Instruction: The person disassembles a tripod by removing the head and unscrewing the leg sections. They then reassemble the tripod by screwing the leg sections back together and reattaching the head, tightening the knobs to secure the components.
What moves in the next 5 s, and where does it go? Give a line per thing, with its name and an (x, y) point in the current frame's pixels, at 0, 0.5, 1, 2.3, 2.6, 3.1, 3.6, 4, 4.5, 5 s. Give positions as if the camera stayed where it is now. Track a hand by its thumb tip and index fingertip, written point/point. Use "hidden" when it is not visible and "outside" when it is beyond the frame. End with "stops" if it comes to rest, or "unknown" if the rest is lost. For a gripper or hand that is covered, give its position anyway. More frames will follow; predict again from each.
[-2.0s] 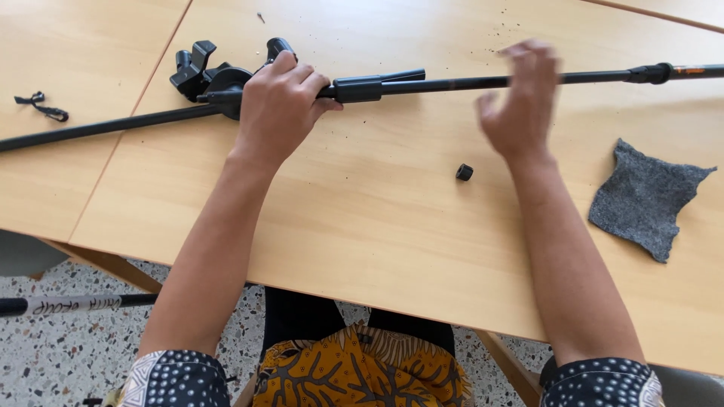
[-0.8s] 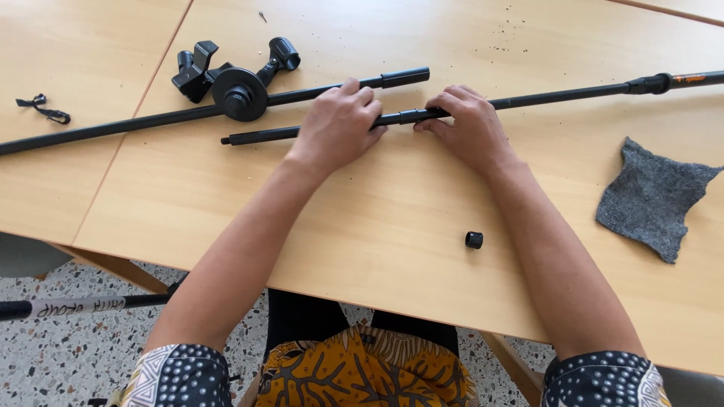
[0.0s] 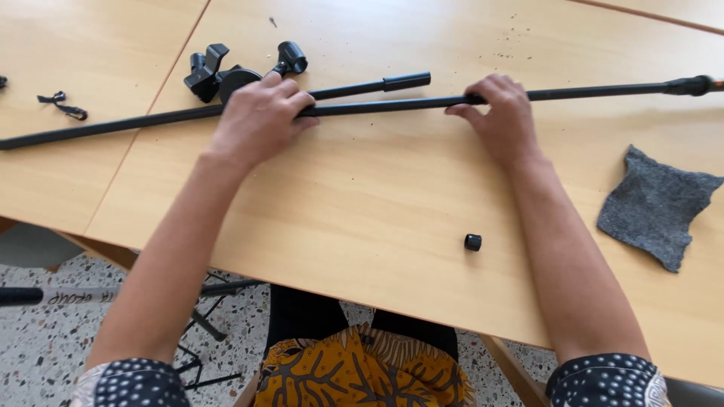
black telescopic stand pole with orange logo: (715, 85) (711, 84) (704, 84) (689, 95) (675, 90) (622, 95) (538, 106) (518, 112) stops
black ribbed locking sleeve: (300, 121) (267, 116) (262, 118) (410, 131) (513, 100) (553, 101) (469, 113) (458, 120) (443, 120) (442, 123)
black cylindrical bushing: hidden hidden hidden (342, 135) (293, 119) (220, 120) (342, 122) (435, 123) (390, 127) (351, 119)
black boom arm with round clamp: (240, 88) (220, 94) (210, 96) stops
left hand: (317, 121)/(309, 101) (278, 97)/(274, 79) (278, 125)/(243, 114) (351, 148)/(339, 134) (308, 127)/(285, 120) (243, 134)/(216, 128) (409, 138)/(382, 125) (444, 137)/(429, 125) (399, 133)/(380, 127) (371, 149)/(338, 122)
right hand: (448, 110)/(467, 96) (485, 94)/(503, 85) (479, 97)/(497, 86) (405, 147)/(418, 118) (506, 105)/(509, 90) (554, 109)/(575, 88) (483, 129)/(502, 101) (469, 132)/(489, 109) (463, 132)/(483, 112) (463, 133)/(481, 115)

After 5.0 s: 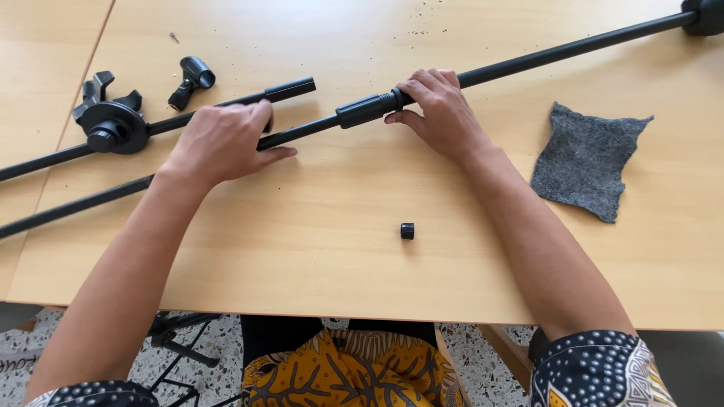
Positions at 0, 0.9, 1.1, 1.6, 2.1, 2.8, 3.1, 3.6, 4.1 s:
black telescopic stand pole with orange logo: (430, 88) (421, 94) (420, 92) (418, 97) (420, 99) (433, 94) stops
black ribbed locking sleeve: (361, 112) (359, 113) (359, 109) (358, 116) (360, 117) (376, 112) stops
left hand: (294, 152)/(254, 129) (334, 139)/(316, 122) (347, 126)/(322, 114) (350, 105)/(333, 136) (333, 136)/(313, 128) (347, 131)/(318, 127) (348, 129)/(321, 124) (345, 129)/(318, 127) (343, 133)/(316, 129)
right hand: (385, 119)/(399, 97) (377, 124)/(388, 94) (377, 120)/(388, 92) (375, 124)/(385, 96) (377, 129)/(376, 100) (372, 125)/(375, 70) (377, 132)/(372, 97) (372, 137)/(394, 61) (377, 119)/(396, 102)

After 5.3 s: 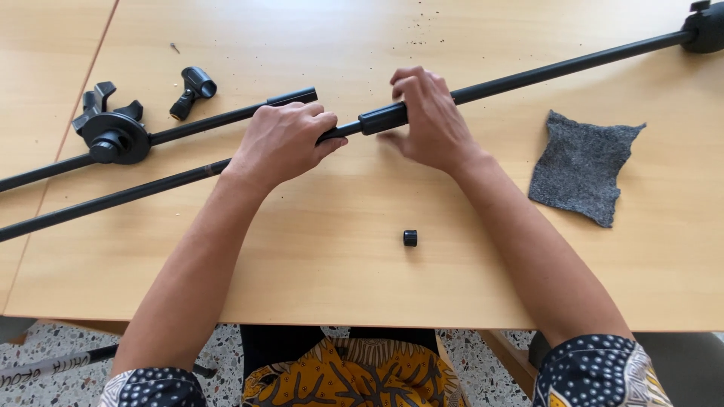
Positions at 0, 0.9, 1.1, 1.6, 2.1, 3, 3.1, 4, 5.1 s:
black telescopic stand pole with orange logo: (436, 104) (436, 101) (437, 105) (431, 104) (433, 106) (417, 105) stops
black ribbed locking sleeve: (384, 119) (381, 116) (384, 121) (377, 121) (377, 123) (367, 122) (360, 123) (359, 124) (365, 123)
left hand: (344, 138)/(319, 134) (337, 137)/(312, 133) (341, 141)/(316, 137) (333, 143)/(318, 139) (335, 145)/(317, 146) (318, 146)/(299, 154) (304, 152)/(291, 160) (298, 132)/(302, 141) (314, 146)/(290, 159)
right hand: (376, 137)/(398, 97) (382, 130)/(392, 83) (391, 129)/(383, 83) (376, 135)/(377, 104) (387, 136)/(387, 108) (396, 123)/(406, 103) (390, 124)/(400, 106) (388, 123)/(397, 106) (396, 123)/(401, 104)

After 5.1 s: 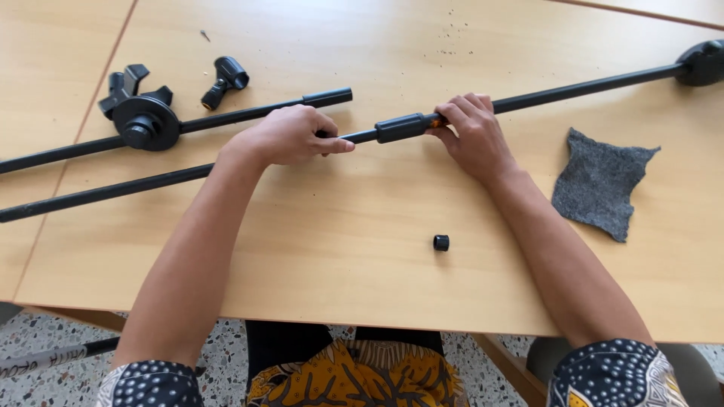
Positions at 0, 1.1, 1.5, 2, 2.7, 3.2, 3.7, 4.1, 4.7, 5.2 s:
black telescopic stand pole with orange logo: (450, 116) (448, 115) (476, 105) (447, 117) (455, 108) (451, 117) (448, 117) (450, 113) (464, 113) (477, 109)
black ribbed locking sleeve: (400, 128) (398, 126) (427, 114) (395, 127) (404, 118) (402, 126) (399, 126) (400, 123) (417, 122) (427, 120)
left hand: (352, 148)/(325, 159) (330, 148)/(319, 151) (319, 142)/(304, 146) (329, 144)/(315, 150) (304, 144)/(294, 142) (331, 144)/(322, 141) (332, 144)/(329, 146) (334, 144)/(316, 136) (323, 148)/(309, 152) (356, 142)/(328, 156)
right hand: (427, 130)/(435, 112) (427, 128)/(435, 113) (454, 117)/(461, 104) (423, 132)/(431, 113) (435, 124)/(442, 106) (431, 133)/(437, 115) (428, 130)/(435, 113) (432, 129)/(437, 110) (433, 141)/(432, 106) (405, 136)/(414, 112)

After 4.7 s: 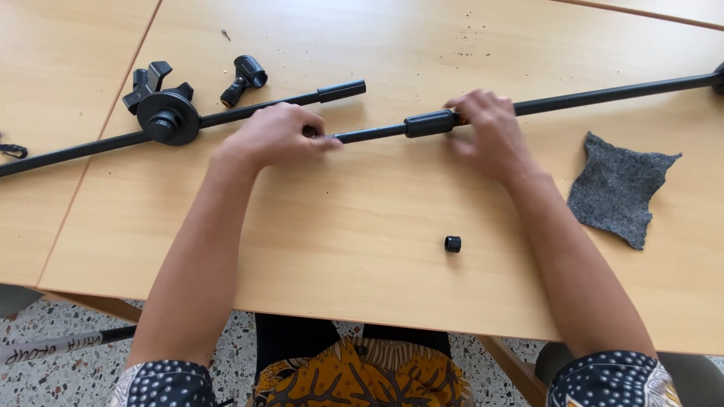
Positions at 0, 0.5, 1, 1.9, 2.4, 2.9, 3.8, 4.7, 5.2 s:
black telescopic stand pole with orange logo: (477, 115) (491, 111) (464, 118) (424, 133) (438, 126) (440, 128) (439, 129) (438, 125) (425, 122)
black ribbed locking sleeve: (430, 123) (440, 121) (415, 130) (377, 142) (388, 139) (389, 140) (390, 140) (385, 139) (378, 134)
small black plastic ring: (452, 244) (452, 244) (452, 244) (452, 244) (452, 244) (452, 244) (442, 291) (392, 103) (385, 102)
left hand: (336, 147)/(321, 151) (369, 141)/(340, 155) (357, 145)/(319, 138) (387, 160)/(371, 134) (347, 159)/(326, 165) (338, 156)/(324, 162) (335, 159)/(333, 160) (354, 156)/(326, 162) (323, 129)/(340, 102)
right hand: (445, 142)/(446, 107) (418, 137)/(428, 113) (454, 133)/(462, 113) (416, 147)/(425, 128) (422, 150)/(428, 118) (378, 161)/(380, 133) (359, 161)/(368, 122) (390, 111)/(380, 91) (357, 150)/(359, 127)

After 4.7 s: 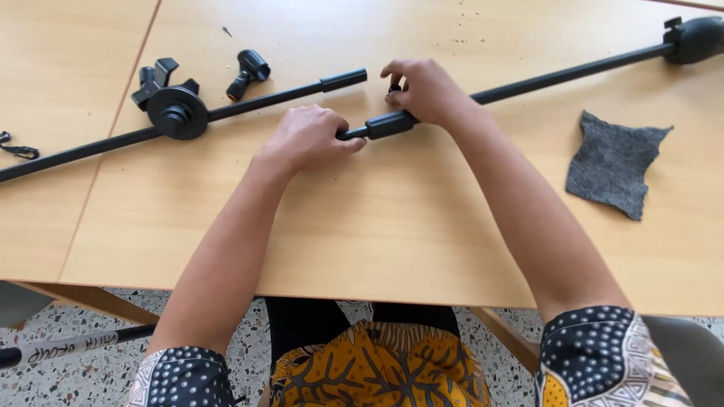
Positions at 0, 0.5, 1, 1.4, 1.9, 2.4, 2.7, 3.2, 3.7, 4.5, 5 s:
black telescopic stand pole with orange logo: (441, 109) (427, 107) (437, 106) (423, 109) (418, 113) (413, 115) (411, 115) (404, 106) (403, 96) (398, 106) (398, 103)
black ribbed locking sleeve: (390, 124) (382, 121) (388, 118) (375, 121) (369, 126) (362, 125) (360, 125) (356, 113) (354, 103) (350, 115) (351, 111)
black cylindrical bushing: hidden (326, 108) hidden hidden hidden (361, 162) (372, 195) (372, 195) (380, 149) hidden hidden
left hand: (362, 142)/(334, 150) (329, 119)/(345, 91) (359, 134)/(353, 128) (369, 127)/(364, 117) (359, 129)/(357, 126) (356, 135)/(348, 128) (352, 124)/(348, 123) (370, 133)/(349, 128) (367, 127)/(351, 122) (350, 116)/(342, 115) (358, 125)/(348, 120)
right hand: (392, 99)/(382, 80) (362, 138)/(364, 116) (388, 139)/(388, 110) (396, 132)/(399, 112) (395, 130)/(410, 131) (393, 126)/(409, 131) (398, 126)/(412, 130) (401, 122)/(398, 93) (380, 171)/(387, 147) (397, 114)/(411, 119) (386, 104)/(397, 101)

